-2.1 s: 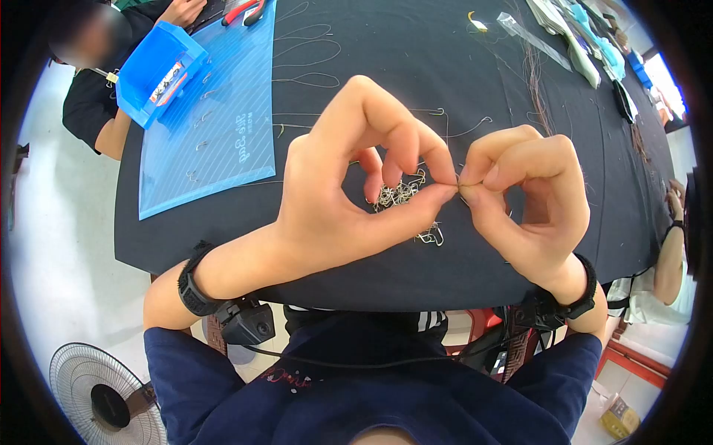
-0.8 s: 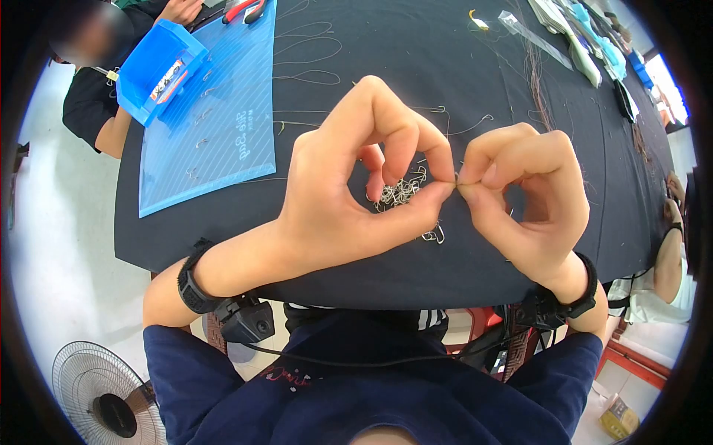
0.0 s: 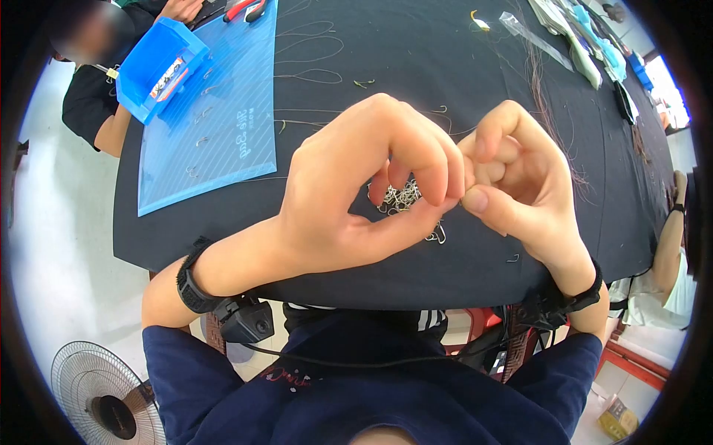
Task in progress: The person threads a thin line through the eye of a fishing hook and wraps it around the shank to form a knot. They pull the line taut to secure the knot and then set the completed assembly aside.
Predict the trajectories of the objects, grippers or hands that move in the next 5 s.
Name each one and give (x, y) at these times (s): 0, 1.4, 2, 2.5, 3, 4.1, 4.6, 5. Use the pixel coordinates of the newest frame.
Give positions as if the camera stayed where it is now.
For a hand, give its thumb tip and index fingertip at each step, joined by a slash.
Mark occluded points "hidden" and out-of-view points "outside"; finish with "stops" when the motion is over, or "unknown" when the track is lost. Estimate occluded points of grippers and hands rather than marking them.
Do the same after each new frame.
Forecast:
thin brown fishing line: (461, 198) (460, 190) (459, 194) (458, 182) (460, 184) (457, 180) (460, 187) (458, 189)
left hand: (433, 196)/(428, 183) (431, 195)/(430, 180) (434, 187)/(433, 181) (428, 188)/(405, 183) (434, 187)/(406, 186) (433, 190)/(420, 173) (434, 190)/(430, 172) (430, 190)/(430, 173)
right hand: (468, 197)/(480, 146) (467, 181)/(476, 147) (464, 185)/(475, 151) (485, 179)/(513, 169) (482, 191)/(507, 191) (482, 186)/(507, 174) (477, 193)/(502, 179) (482, 193)/(510, 175)

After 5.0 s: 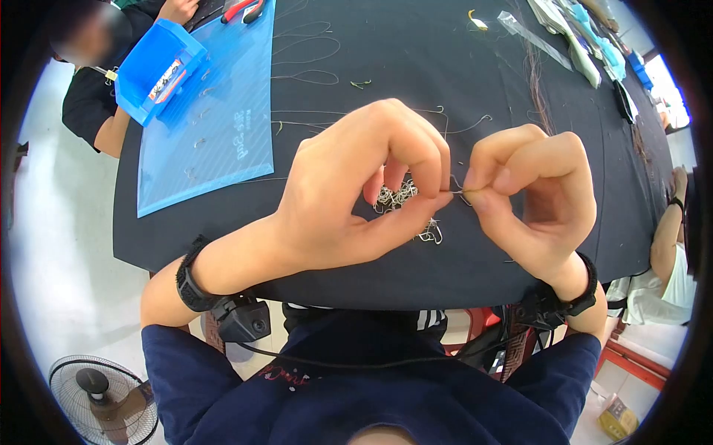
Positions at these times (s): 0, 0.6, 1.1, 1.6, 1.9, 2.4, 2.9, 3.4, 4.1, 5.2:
thin brown fishing line: (453, 190) (454, 193) (454, 192) (458, 194) (457, 192) (455, 176) (458, 177) (457, 175) (454, 191) (457, 182)
small metal fishing hook: (462, 192) (460, 197) (459, 195) (462, 197) (462, 195) (468, 179) (464, 190) (472, 172) (460, 198) (463, 189)
left hand: (427, 192)/(425, 175) (427, 193)/(428, 183) (434, 191)/(427, 180) (433, 196)/(426, 186) (430, 194)/(420, 191) (423, 192)/(415, 182) (437, 196)/(428, 179) (432, 195)/(427, 183) (436, 198)/(421, 181) (436, 196)/(429, 169)
right hand: (479, 195)/(506, 177) (474, 199)/(502, 178) (474, 196)/(498, 191) (472, 193)/(484, 189) (469, 196)/(486, 176) (478, 185)/(506, 153) (473, 199)/(500, 170) (476, 183)/(508, 151) (473, 193)/(490, 189) (471, 188)/(496, 172)

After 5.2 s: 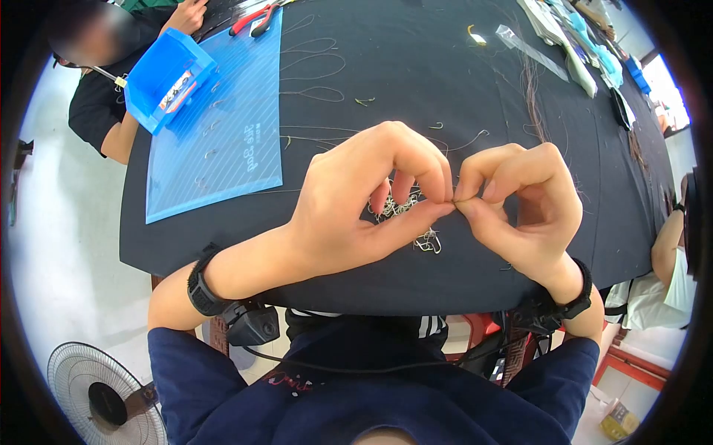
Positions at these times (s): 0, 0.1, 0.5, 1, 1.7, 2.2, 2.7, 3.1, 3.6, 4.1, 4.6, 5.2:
thin brown fishing line: (452, 196) (453, 199) (451, 199) (447, 195) (447, 198) (445, 175) (449, 178) (449, 179) (450, 188) (449, 205) (451, 209) (453, 211)
left hand: (434, 208)/(427, 184) (431, 207)/(427, 187) (429, 204)/(423, 188) (429, 198)/(414, 186) (426, 202)/(418, 190) (431, 239)/(430, 226) (436, 221)/(429, 202) (433, 210)/(426, 207) (429, 211)/(429, 205) (427, 208)/(428, 206) (427, 209)/(420, 196) (430, 213)/(425, 210)
right hand: (466, 201)/(488, 186) (466, 208)/(489, 191) (466, 208)/(493, 175) (464, 204)/(475, 200) (460, 204)/(469, 188) (463, 208)/(476, 194) (460, 208)/(473, 188) (460, 208)/(475, 184) (466, 203)/(486, 172) (459, 213)/(485, 176) (475, 211)/(503, 201) (466, 213)/(486, 199)

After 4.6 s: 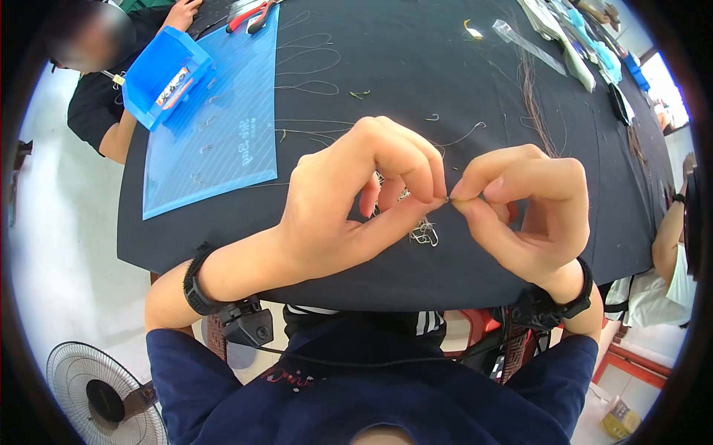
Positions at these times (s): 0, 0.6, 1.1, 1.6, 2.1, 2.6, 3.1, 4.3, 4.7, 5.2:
thin brown fishing line: (446, 196) (447, 198) (446, 181) (444, 183) (446, 185) (442, 169) (440, 176) (442, 185) (445, 193) (442, 184)
small metal fishing hook: (450, 200) (452, 202) (452, 192) (450, 194) (449, 193) (453, 180) (446, 195) stops
left hand: (422, 198)/(413, 182) (425, 202)/(418, 196) (424, 201)/(422, 192) (427, 199)/(418, 185) (420, 195)/(422, 176) (414, 189)/(414, 178) (420, 197)/(414, 186) (421, 203)/(422, 187) (424, 203)/(413, 187) (423, 198)/(409, 179)
right hand: (471, 199)/(499, 186) (462, 201)/(481, 185) (468, 197)/(495, 164) (462, 201)/(489, 165) (465, 201)/(491, 163) (462, 184)/(483, 152) (457, 205)/(475, 193) (461, 205)/(494, 180) (457, 198)/(487, 157) (464, 200)/(488, 196)

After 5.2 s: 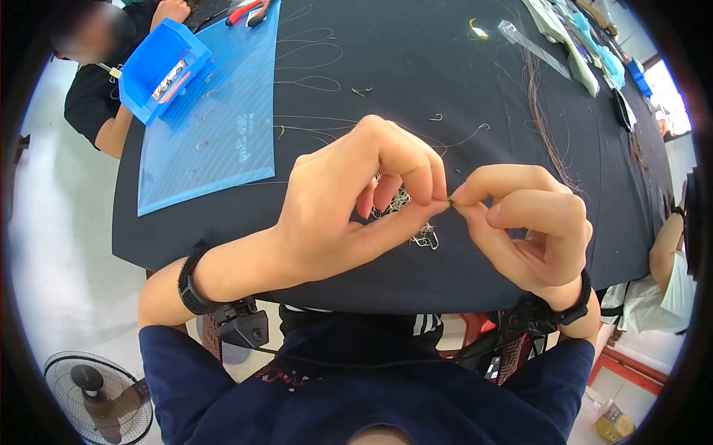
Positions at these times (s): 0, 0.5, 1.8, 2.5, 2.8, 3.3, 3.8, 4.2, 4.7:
thin brown fishing line: (447, 190) (448, 189) (440, 167) (436, 177) (439, 169) (441, 165) stops
left hand: (425, 202)/(413, 184) (423, 203)/(418, 188) (416, 202)/(430, 184) (421, 214)/(434, 196) (421, 206)/(431, 193) (419, 206)/(433, 190) (421, 208)/(431, 204) (417, 209)/(425, 209) (420, 205)/(370, 236)
right hand: (468, 207)/(495, 205) (468, 206)/(503, 195) (454, 196)/(489, 167) (458, 194)/(493, 168) (456, 195)/(492, 166) (454, 201)/(489, 168) stops

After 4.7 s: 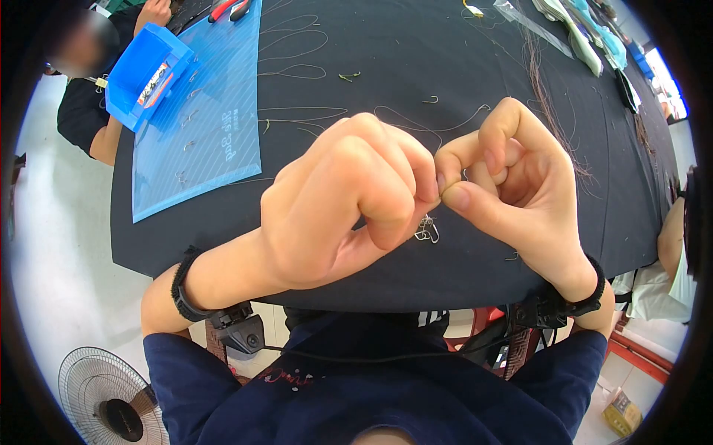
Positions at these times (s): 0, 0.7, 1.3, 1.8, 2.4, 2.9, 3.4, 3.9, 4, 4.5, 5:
thin brown fishing line: (439, 149) (439, 182) (436, 183) (439, 191) (438, 186) (445, 200) (437, 193) (425, 186) (424, 186) (426, 185) (449, 190)
small metal fishing hook: (443, 194) (447, 182) (446, 190) (445, 194) (446, 192) (454, 210) (452, 203) (450, 199) (453, 195) (458, 188) (459, 192)
left hand: (414, 199)/(354, 240) (410, 198)/(364, 238) (422, 207)/(420, 212) (418, 205)/(424, 199) (417, 208)/(415, 204) (415, 198)/(424, 171) (411, 197)/(409, 170) (403, 186)/(398, 132) (404, 186)/(400, 125) (415, 187)/(400, 124) (413, 182)/(416, 142)
right hand: (450, 194)/(492, 158) (458, 180)/(494, 162) (456, 190)/(491, 170) (451, 194)/(488, 165) (452, 192)/(491, 168) (465, 204)/(500, 203) (470, 202)/(499, 204) (475, 199)/(505, 207) (479, 190)/(509, 201) (478, 184)/(514, 186) (474, 188)/(510, 186)

